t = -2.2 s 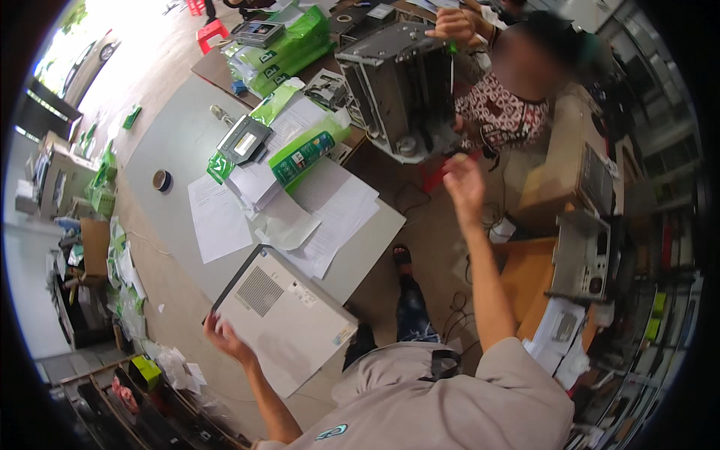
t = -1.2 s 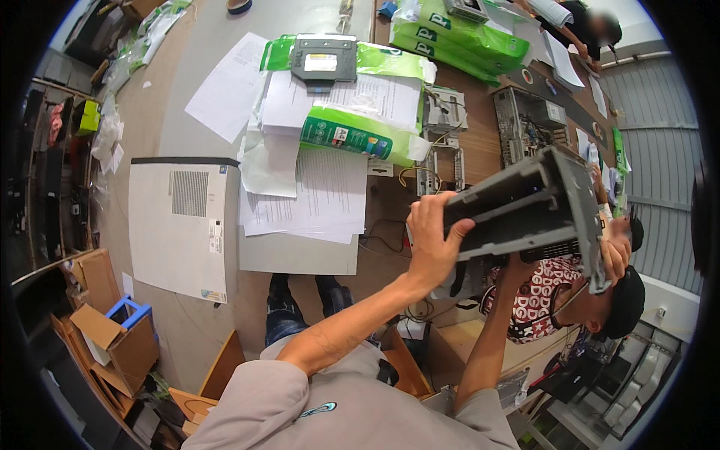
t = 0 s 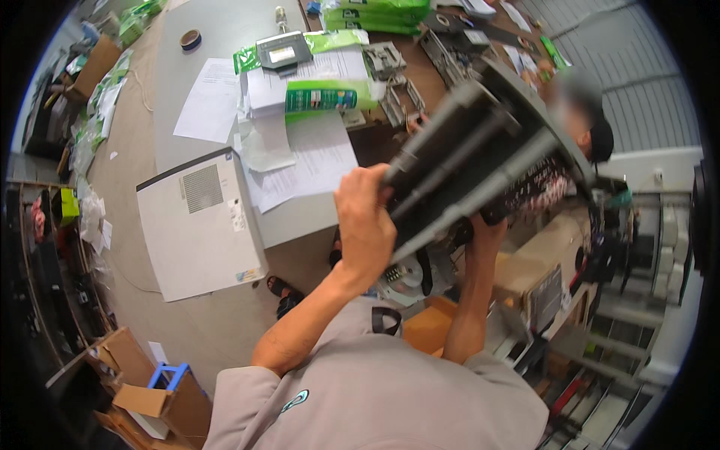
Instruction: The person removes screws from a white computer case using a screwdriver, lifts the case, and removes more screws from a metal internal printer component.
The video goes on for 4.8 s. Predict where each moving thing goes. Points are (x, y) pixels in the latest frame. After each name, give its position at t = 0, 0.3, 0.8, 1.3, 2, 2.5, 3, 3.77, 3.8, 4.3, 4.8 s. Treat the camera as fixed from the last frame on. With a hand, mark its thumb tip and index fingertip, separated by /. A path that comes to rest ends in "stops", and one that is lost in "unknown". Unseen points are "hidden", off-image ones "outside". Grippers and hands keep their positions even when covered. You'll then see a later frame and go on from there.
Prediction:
gray metal printer chassis: (478, 169) (330, 262) (125, 285) (60, 231) (44, 126) (94, 39) outside outside outside outside outside
crumpled off-white rag: hidden (361, 305) (181, 317) (86, 265) (52, 160) (89, 69) (144, 20) (195, 2) (198, 1) (217, 3) outside
left hand: (381, 196)/(389, 171) (272, 259)/(273, 247) (127, 288)/(128, 281) (60, 252)/(67, 251) (43, 134)/(50, 136) (82, 48)/(88, 52) outside/(161, 4) outside outside outside outside
right hand: (471, 206)/(486, 193) (396, 268)/(410, 248) (184, 281)/(187, 263) (89, 235)/(93, 220) (60, 138)/(67, 129) (106, 53)/(112, 51) (158, 15)/(163, 14) (197, 4)/(203, 9) (201, 3)/(207, 8) (231, 2)/(241, 7) outside/(218, 1)

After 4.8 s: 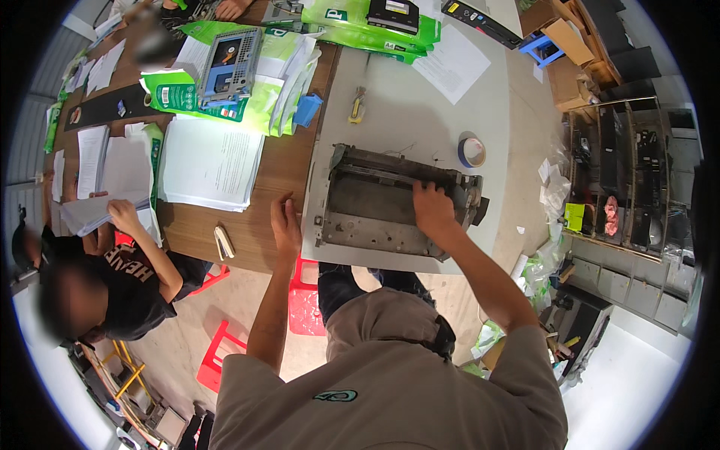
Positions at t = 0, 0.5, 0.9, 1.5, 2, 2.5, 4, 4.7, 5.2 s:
gray metal printer chassis: (396, 205) (384, 203) (383, 191) (385, 205) (382, 202) (382, 202) (379, 202) (380, 166) (382, 168)
crumpled off-white rag: (427, 202) (435, 215) (452, 268) (345, 264) hidden hidden hidden hidden hidden
left hand: (287, 202)/(289, 195) (290, 205)/(286, 194) (291, 208)/(286, 190) (312, 179)/(313, 171) (317, 185)/(318, 178) (316, 186)/(317, 177) (370, 260)/(365, 254) (359, 302)/(363, 284) (317, 112)/(324, 97)
right hand: (424, 210)/(422, 186) (442, 226)/(453, 188) (453, 280)/(477, 248) (341, 265)/(347, 252) (304, 220)/(300, 217) (329, 246)/(328, 240) (481, 178)/(488, 172) (477, 166)/(486, 156) (474, 170)/(485, 159)

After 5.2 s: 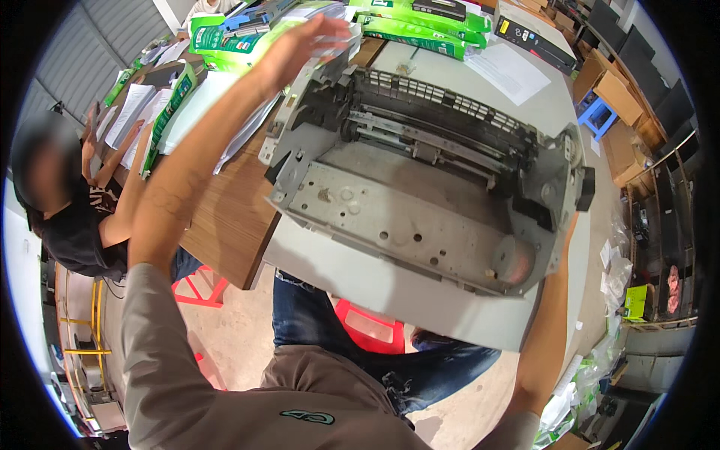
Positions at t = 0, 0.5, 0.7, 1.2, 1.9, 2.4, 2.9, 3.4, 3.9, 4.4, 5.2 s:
gray metal printer chassis: (425, 174) (422, 207) (430, 203) (427, 196) (444, 229) (444, 229) (433, 215) (427, 195) (424, 190) (412, 184) (471, 244)
screwdriver with plastic-wrapped yellow handle: (402, 75) (402, 75) (402, 75) (343, 47) (436, 296) (532, 365) (535, 310) (537, 314) (532, 313) (421, 382) (401, 368)
left hand: (326, 14)/(346, 26) (326, 54)/(359, 77) (400, 66)/(385, 61) (341, 35)/(342, 54) (377, 362)/(397, 318) (493, 347)/(519, 317) (529, 287)/(541, 244) (436, 316)/(463, 232) (410, 326)/(422, 221) (400, 312)/(391, 211) (554, 232)/(567, 229)
right hand: (552, 190)/(564, 176) (555, 205)/(567, 191) (562, 205)/(575, 192) (566, 189)/(577, 178) (641, 256)/(639, 230) (531, 352)/(564, 331) (536, 296)/(558, 280) (540, 303)/(561, 287) (534, 310)/(560, 290) (404, 381)/(428, 339) (384, 379)/(401, 340)

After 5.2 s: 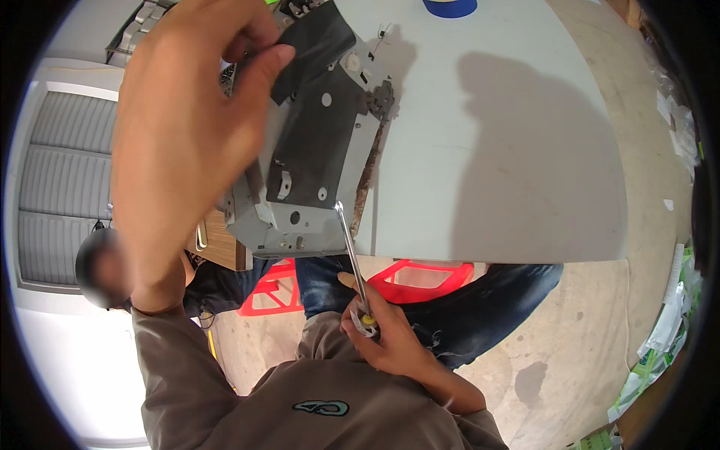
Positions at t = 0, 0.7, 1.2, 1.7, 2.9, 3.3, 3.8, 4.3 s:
gray metal printer chassis: (304, 135) (301, 133) (283, 141) (302, 143) (320, 167) (320, 167) (293, 147) (278, 149)
screwdriver with plastic-wrapped yellow handle: (363, 309) (379, 309) (358, 312) (345, 327) (363, 319) (366, 319) (383, 322) (393, 317)
left hand: (288, 53)/(257, 43) (249, 64)/(253, 5) (205, 185)/(199, 158) (246, 221)/(231, 200) (207, 212)/(200, 199) (204, 219)/(198, 208) (314, 267)/(310, 253) (314, 258)/(275, 236)
right hand: (347, 324)/(347, 274) (355, 328)/(356, 278) (338, 325)/(336, 282) (323, 328)/(327, 297) (351, 317)/(369, 289) (354, 320)/(371, 291) (358, 325)/(366, 294) (385, 326)/(381, 295)

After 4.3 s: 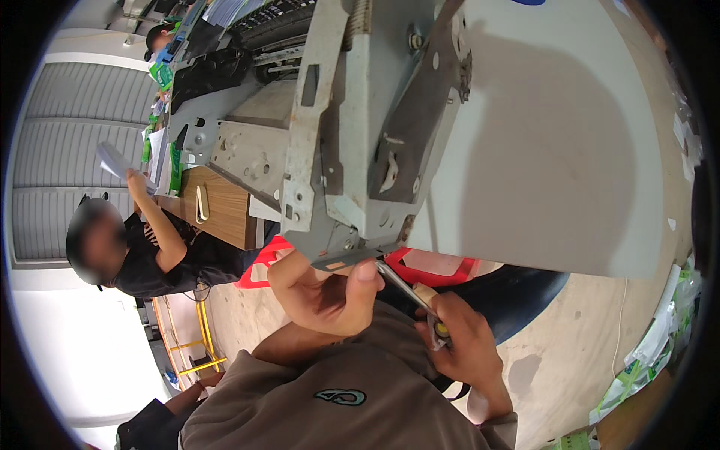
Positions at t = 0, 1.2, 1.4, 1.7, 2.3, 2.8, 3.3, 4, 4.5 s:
gray metal printer chassis: (321, 118) (297, 163) (297, 163) (297, 163) (297, 163) (297, 163) (280, 153) (288, 161) (294, 156)
screwdriver with plastic-wrapped yellow handle: (434, 319) (414, 368) (422, 367) (426, 368) (422, 367) (450, 360) (487, 369) (473, 378) (474, 385)
left hand: (371, 264)/(322, 235) (357, 327)/(389, 305) (357, 327)/(387, 316) (353, 322)/(380, 320) (342, 321)/(375, 319) (334, 314)/(351, 317) (242, 309)/(256, 243) (261, 295)/(254, 227) (277, 293)/(252, 224)
right hand: (422, 327)/(426, 297) (448, 397)/(444, 362) (452, 403)/(458, 359) (452, 404)/(459, 358) (450, 404)/(461, 355) (570, 393)/(540, 338) (515, 441)/(523, 374) (456, 424)/(498, 399) (463, 431)/(488, 438)

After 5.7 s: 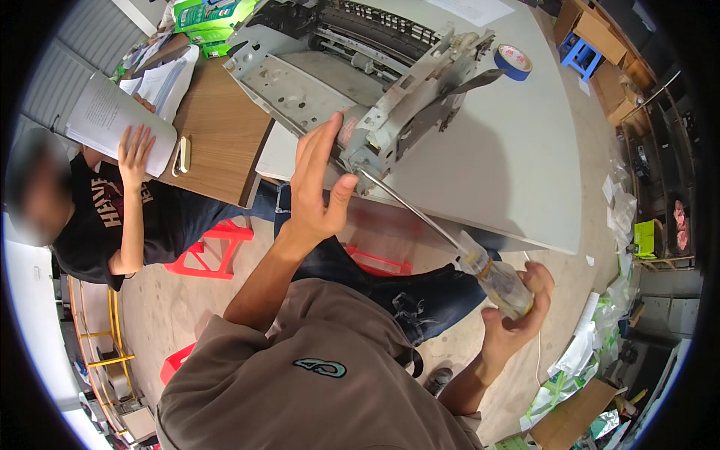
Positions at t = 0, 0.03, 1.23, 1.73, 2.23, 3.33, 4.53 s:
screwdriver with plastic-wrapped yellow handle: (465, 252) (464, 250) (466, 255) (469, 242) (471, 247) (418, 267) (452, 262)
left hand: (358, 179)/(331, 116) (358, 177)/(331, 115) (404, 201)/(414, 189) (405, 196)/(416, 185) (408, 193)/(415, 173) (389, 199)/(391, 182) (385, 200)/(394, 187)
right hand: (480, 296)/(514, 283) (488, 296)/(514, 279) (477, 300)/(503, 300) (492, 288)/(515, 276) (483, 285)/(519, 266) (473, 279)/(470, 256) (457, 301)/(479, 274)

